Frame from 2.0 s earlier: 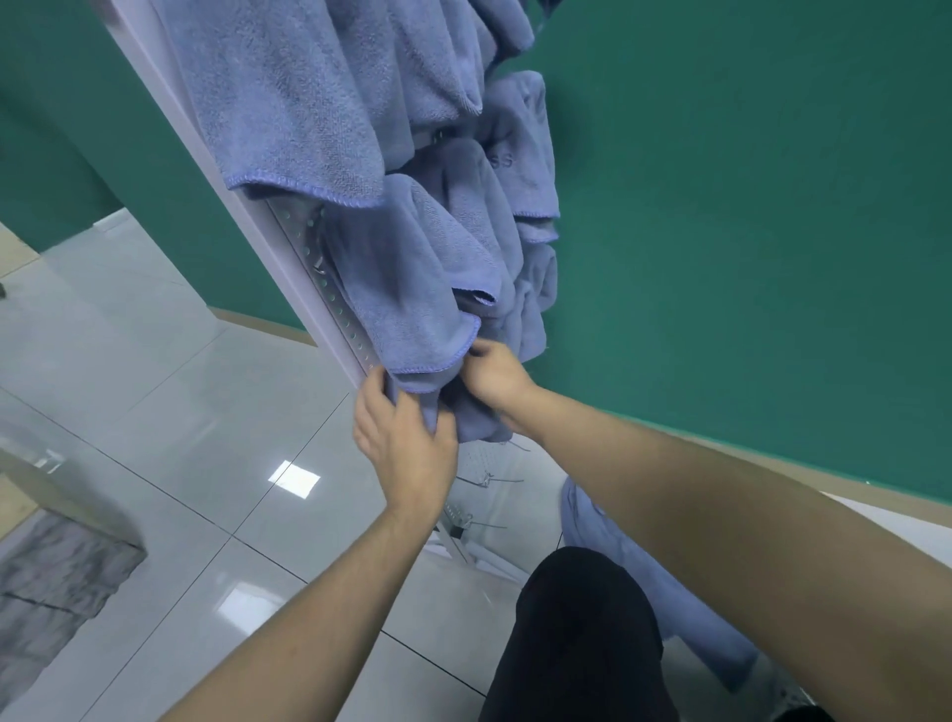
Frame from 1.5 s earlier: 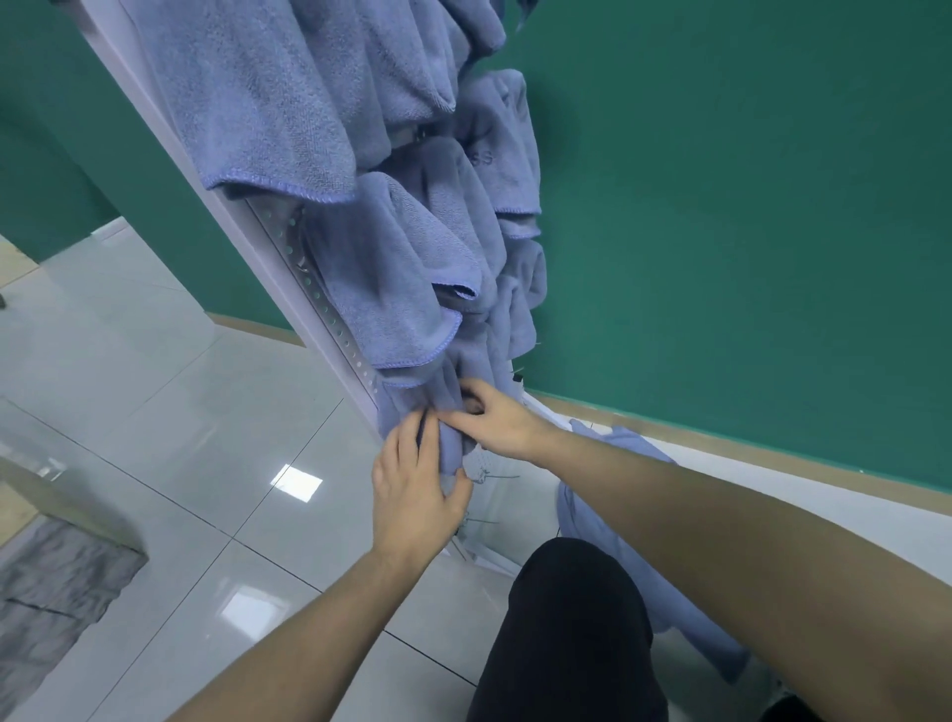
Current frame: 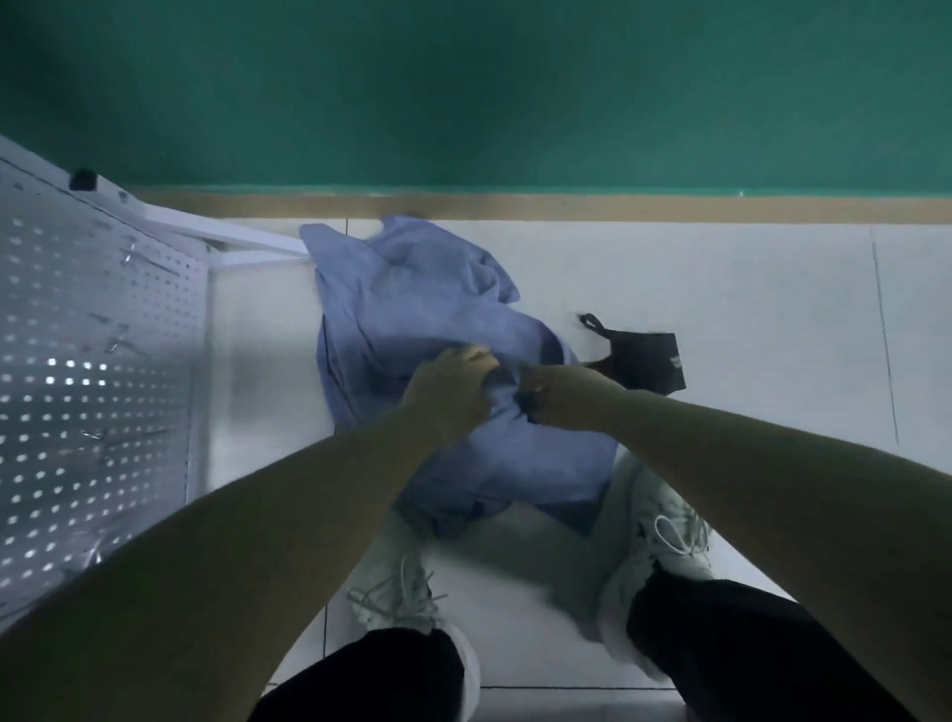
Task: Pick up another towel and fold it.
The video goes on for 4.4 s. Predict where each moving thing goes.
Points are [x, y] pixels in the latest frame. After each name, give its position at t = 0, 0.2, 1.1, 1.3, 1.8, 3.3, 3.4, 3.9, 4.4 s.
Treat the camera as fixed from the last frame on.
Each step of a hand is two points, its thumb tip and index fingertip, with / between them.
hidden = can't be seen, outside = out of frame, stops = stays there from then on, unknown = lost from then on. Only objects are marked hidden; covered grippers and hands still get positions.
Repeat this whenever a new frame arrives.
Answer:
blue towel: [483, 424] [507, 431] [484, 407] [453, 407] [434, 380] hidden hidden hidden hidden
black strap with grey stripes: [637, 360] [637, 360] [558, 374] [541, 381] [524, 344] [634, 414] stops
left hand: [487, 387]/[480, 375] [502, 377]/[512, 360] [432, 346]/[443, 350] [387, 359]/[411, 370] [415, 340]/[386, 349] unknown
right hand: [530, 410]/[521, 396] [562, 411]/[531, 377] [569, 358]/[522, 329] [572, 366]/[534, 358] [509, 386]/[497, 279] outside [810, 708]/outside outside unknown

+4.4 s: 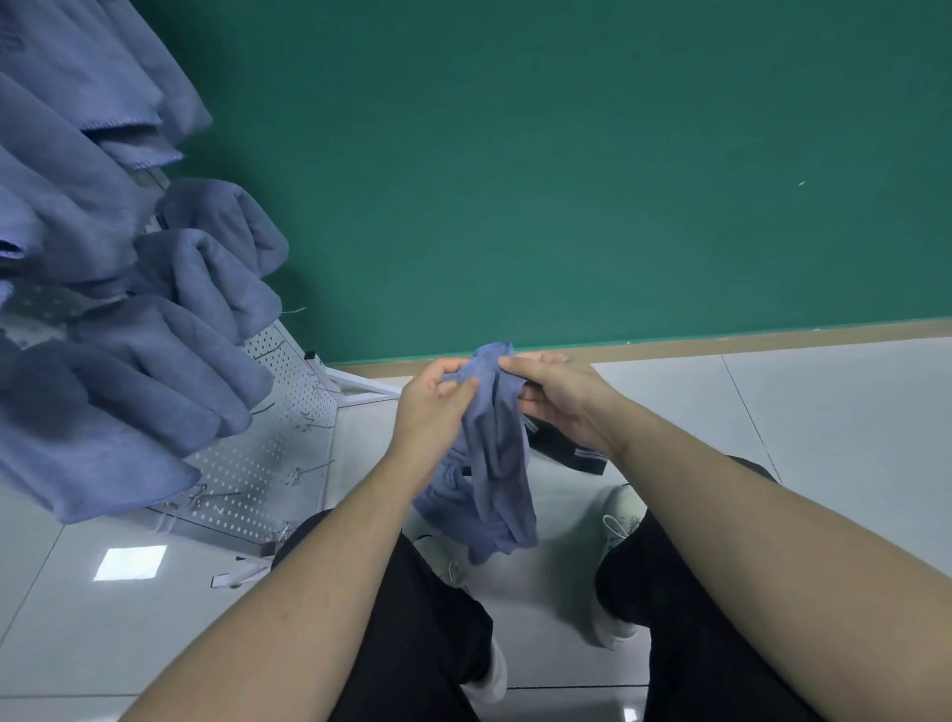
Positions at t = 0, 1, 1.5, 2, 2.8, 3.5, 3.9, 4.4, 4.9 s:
blue towel: [495, 439] [491, 444] [500, 444] [508, 444] [485, 413] [562, 367] [580, 379] [564, 396] [636, 361]
left hand: [477, 381]/[477, 372] [471, 366]/[483, 364] [480, 369]/[495, 365] [498, 387]/[491, 381] [430, 315]/[430, 323] [363, 66]/[366, 82] outside outside [472, 138]/outside
right hand: [495, 364]/[503, 367] [489, 381]/[488, 379] [490, 370]/[501, 368] [491, 374]/[500, 381] [557, 346]/[584, 346] [637, 91]/[741, 35] unknown

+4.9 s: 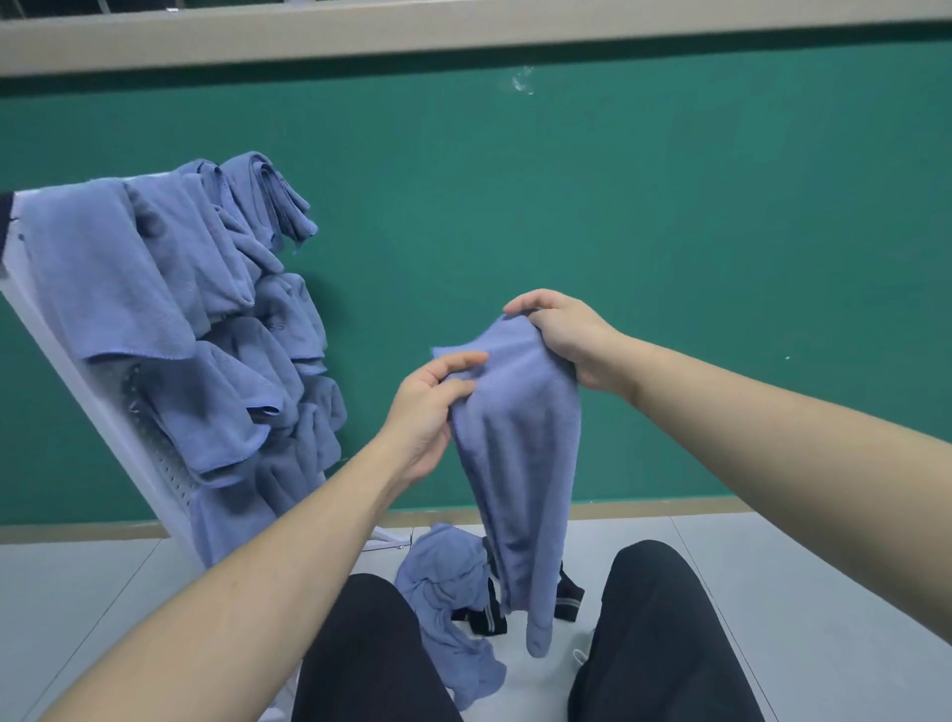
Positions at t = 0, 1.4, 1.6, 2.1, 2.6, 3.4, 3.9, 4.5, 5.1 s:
blue towel: [521, 454] [518, 473] [517, 478] [491, 472] [503, 456] [473, 469] [492, 483] [493, 478] [510, 476]
left hand: [473, 391]/[487, 366] [480, 401]/[446, 355] [500, 411]/[485, 359] [460, 379]/[464, 362] [455, 381]/[437, 347] [441, 388]/[441, 375] [456, 420]/[462, 399] [450, 420]/[454, 401] [455, 426]/[463, 414]
right hand: [539, 328]/[504, 317] [503, 354]/[483, 332] [506, 357]/[485, 338] [500, 395]/[467, 360] [513, 372]/[489, 358] [511, 387]/[493, 380] [518, 413]/[500, 389] [519, 406]/[505, 378] [528, 404]/[524, 395]

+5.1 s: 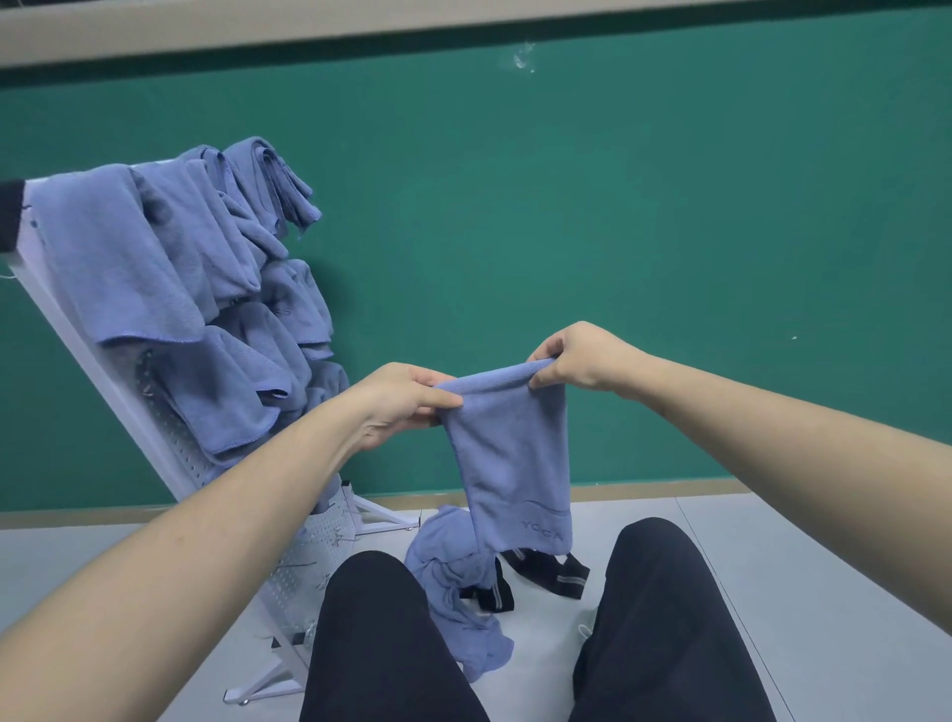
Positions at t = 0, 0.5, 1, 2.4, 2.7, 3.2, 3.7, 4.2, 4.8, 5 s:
blue towel: [513, 454] [502, 463] [504, 421] [488, 447] [488, 444] [478, 460] [447, 454] [421, 466] [391, 477] [382, 472]
left hand: [459, 406]/[467, 394] [445, 399]/[460, 383] [446, 358]/[439, 364] [489, 360]/[477, 362] [466, 361]/[454, 361] [450, 357]/[450, 370] [454, 432]/[454, 429] [413, 447]/[409, 450] [380, 458]/[389, 445] [373, 451]/[377, 438]
right hand: [531, 383]/[527, 374] [531, 384]/[534, 376] [529, 330]/[532, 346] [487, 338]/[488, 361] [490, 350]/[468, 353] [463, 433]/[456, 389] [450, 404]/[451, 385] [436, 414]/[417, 410] [400, 456]/[385, 436] [390, 453]/[375, 432]

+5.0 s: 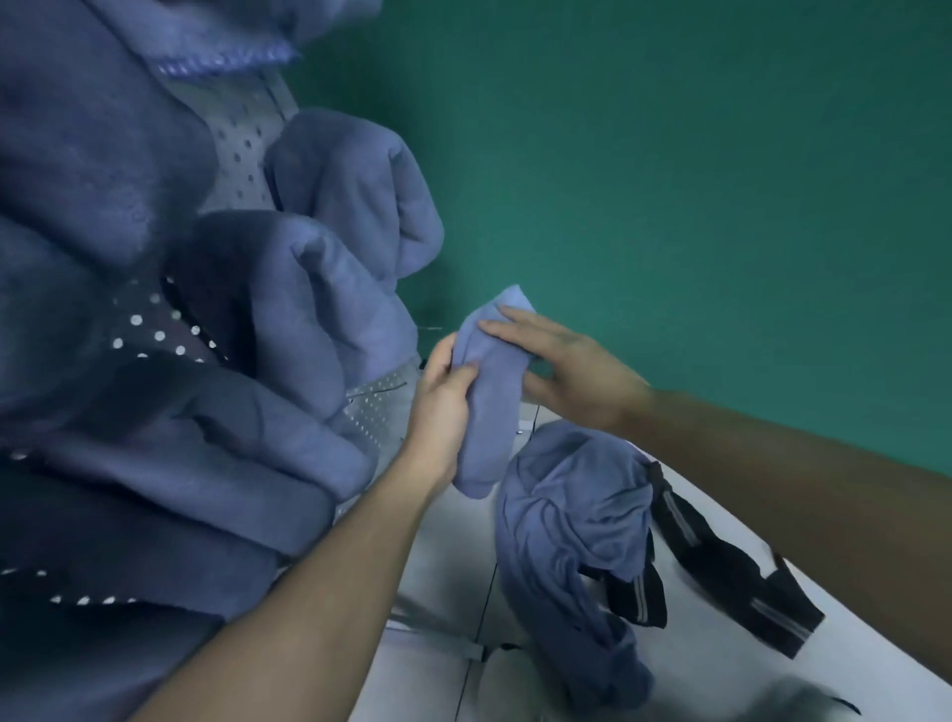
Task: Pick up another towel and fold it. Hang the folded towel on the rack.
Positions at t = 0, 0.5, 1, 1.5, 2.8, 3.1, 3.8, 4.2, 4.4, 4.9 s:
blue towel: [488, 392] [445, 318] [446, 348] [443, 360] stops
blue towel: [568, 536] [568, 536] [568, 536] [568, 536] [586, 508] [579, 509] [604, 534] [607, 535] [613, 522] [647, 604]
left hand: [474, 370]/[485, 337] [423, 349]/[399, 321] [425, 344]/[403, 328] [432, 379]/[404, 342] [583, 527]/[584, 529] [610, 526]/[604, 502] [601, 499]/[594, 500] [599, 475]/[598, 477] [588, 446]/[586, 448] [651, 527]/[684, 520]
right hand: [511, 375]/[483, 323] [463, 323]/[433, 291] [450, 325]/[425, 305] [445, 336]/[433, 319] [659, 514]/[637, 499] [618, 512]/[611, 499] [642, 512]/[648, 496] [669, 514]/[667, 516] [688, 486]/[690, 499] [714, 577]/[739, 555]

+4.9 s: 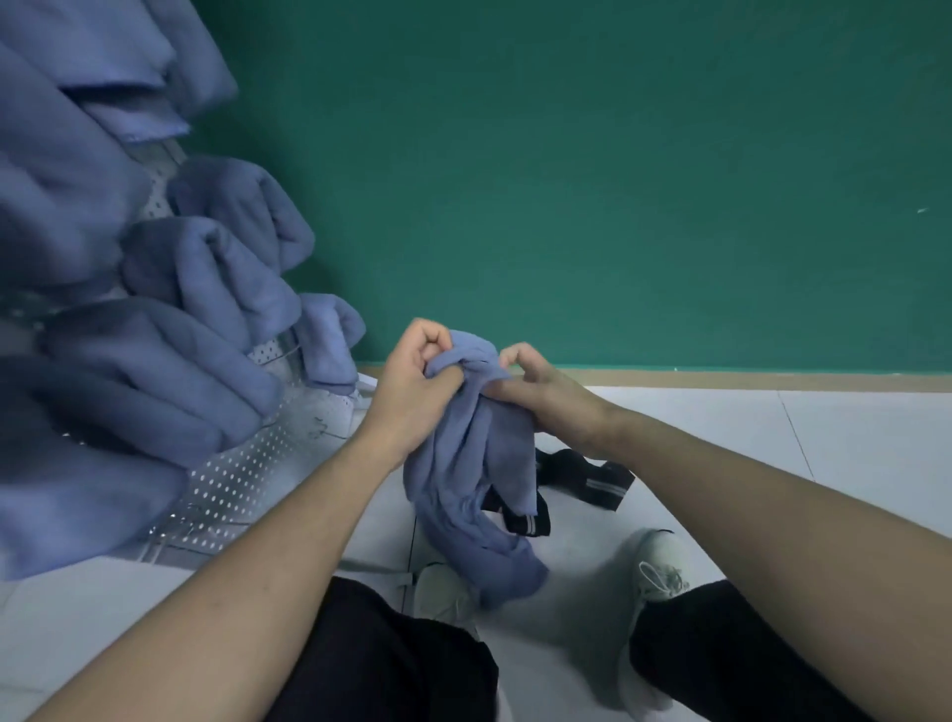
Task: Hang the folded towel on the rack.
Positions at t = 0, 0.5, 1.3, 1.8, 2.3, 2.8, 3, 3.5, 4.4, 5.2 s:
blue towel: [473, 439] [512, 542] [526, 518] [552, 576] [567, 523] [541, 531] [535, 530] [547, 568] [556, 572] [547, 558]
left hand: [447, 372]/[450, 352] [488, 455]/[502, 404] [513, 457]/[516, 444] [519, 462]/[522, 448] [471, 470]/[439, 479] [436, 410]/[432, 416] [460, 401]/[457, 414] [525, 421]/[540, 423] [542, 434]/[560, 434] [500, 403]/[502, 432]
right hand: [479, 387]/[492, 373] [528, 422]/[554, 429] [541, 452]/[543, 460] [568, 437]/[588, 424] [618, 379]/[603, 378] [638, 371]/[668, 391] [599, 382]/[642, 398] [548, 423]/[569, 437] [548, 418]/[528, 432] [555, 455]/[597, 455]

